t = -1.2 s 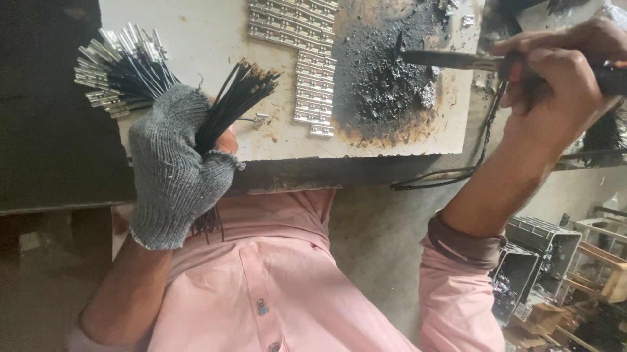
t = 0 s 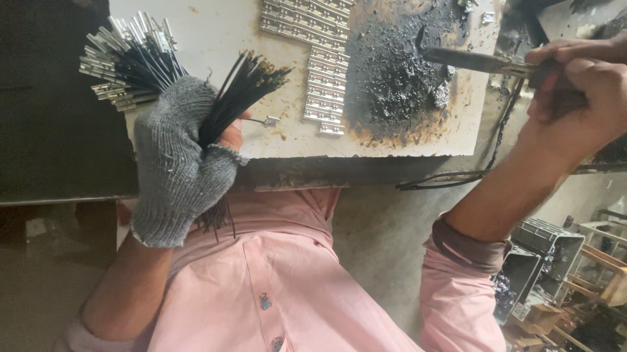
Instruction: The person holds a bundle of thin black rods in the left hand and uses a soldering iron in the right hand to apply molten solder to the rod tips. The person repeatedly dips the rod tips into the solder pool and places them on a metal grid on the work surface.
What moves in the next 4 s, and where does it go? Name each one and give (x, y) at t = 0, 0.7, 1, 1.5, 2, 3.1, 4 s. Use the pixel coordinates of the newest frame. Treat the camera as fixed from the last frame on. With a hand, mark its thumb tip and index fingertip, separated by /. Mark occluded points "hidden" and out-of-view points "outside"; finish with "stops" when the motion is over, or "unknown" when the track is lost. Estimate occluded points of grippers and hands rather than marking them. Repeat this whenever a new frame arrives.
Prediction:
bundle of thin black wires with metal terminals: (194, 98) (191, 105) (205, 107) (210, 107) (204, 105) (201, 106) (228, 93)
soldering iron: (534, 71) (515, 98) (415, 161) (373, 174) (552, 149) (479, 151) (408, 167)
left hand: (228, 119)/(237, 111) (229, 120)/(238, 111) (245, 134)/(238, 108) (254, 137)/(244, 100) (245, 130)/(242, 114) (252, 113)/(252, 116) (268, 121)/(263, 93)
right hand: (587, 67)/(560, 75) (549, 99)/(539, 100) (453, 159)/(447, 171) (398, 162)/(394, 166) (610, 170)/(580, 154) (528, 144)/(505, 155) (430, 157)/(431, 169)

